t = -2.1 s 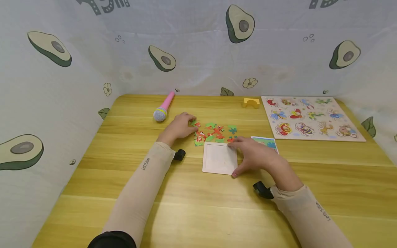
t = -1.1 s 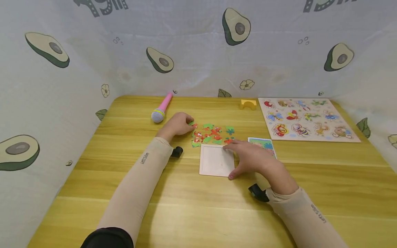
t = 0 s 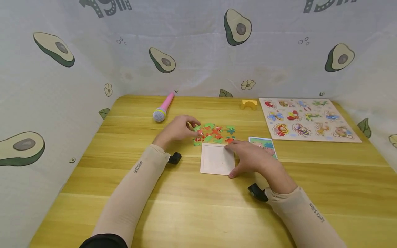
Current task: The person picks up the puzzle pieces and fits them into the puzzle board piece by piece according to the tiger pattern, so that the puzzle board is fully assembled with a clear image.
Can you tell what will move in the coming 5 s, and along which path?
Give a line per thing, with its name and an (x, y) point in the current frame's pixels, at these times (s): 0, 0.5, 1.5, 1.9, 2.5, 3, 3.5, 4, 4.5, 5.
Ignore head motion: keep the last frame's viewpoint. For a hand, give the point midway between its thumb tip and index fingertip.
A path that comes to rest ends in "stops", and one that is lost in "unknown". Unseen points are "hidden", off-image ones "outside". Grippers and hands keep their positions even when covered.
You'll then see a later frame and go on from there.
green corner puzzle piece with orange tiger ear: (197, 129) (206, 148) (209, 150) stops
left hand: (207, 130) (213, 149) (217, 152) (219, 153) (217, 152) (208, 139) (202, 133) stops

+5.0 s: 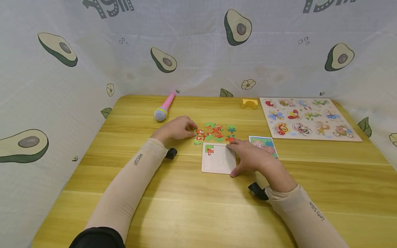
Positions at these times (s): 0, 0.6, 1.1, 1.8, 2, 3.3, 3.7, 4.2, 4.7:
orange and white tiger face puzzle piece: (199, 133) (205, 137) (208, 149) (209, 156) stops
left hand: (203, 133) (208, 139) (212, 151) (213, 158) (213, 159) (218, 158) (218, 157) (204, 143) (205, 142)

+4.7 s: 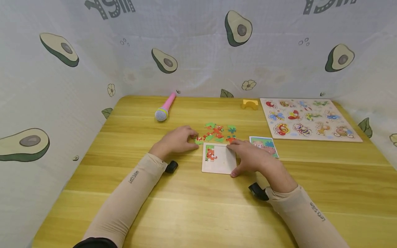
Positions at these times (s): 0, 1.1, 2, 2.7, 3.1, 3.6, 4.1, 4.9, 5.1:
green corner puzzle piece with tiger paws: (198, 141) (199, 142) (210, 162) (210, 164) stops
left hand: (206, 143) (205, 144) (217, 164) (217, 167) stops

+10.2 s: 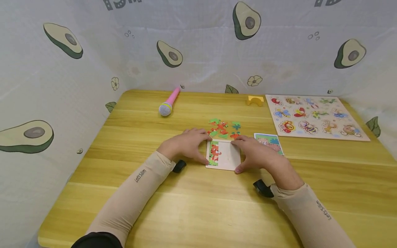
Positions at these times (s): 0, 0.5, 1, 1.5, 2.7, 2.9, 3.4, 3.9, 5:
green edge puzzle piece with orange patch: (215, 121) (215, 121) (215, 121) (216, 121) (220, 121) (226, 125) (226, 139) (223, 145) (223, 144)
right hand: (239, 158) (239, 153) (226, 125) (221, 122) (228, 122) (233, 125) (236, 140) (232, 147) (227, 148)

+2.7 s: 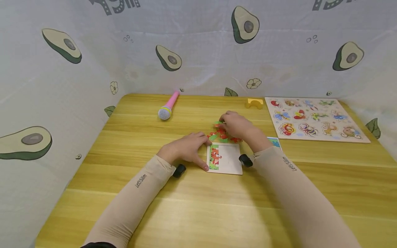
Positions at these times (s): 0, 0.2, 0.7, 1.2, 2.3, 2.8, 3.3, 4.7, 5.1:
green edge puzzle piece with orange patch: (220, 124) (226, 128) (226, 142) (224, 148) stops
left hand: (218, 158) (217, 158) (218, 158) (218, 158) (218, 158) (218, 158) (213, 152) (218, 146) (219, 156)
right hand: (228, 125) (233, 128) (236, 143) (232, 150) (227, 151) (228, 151) (232, 152) (233, 146) (235, 138)

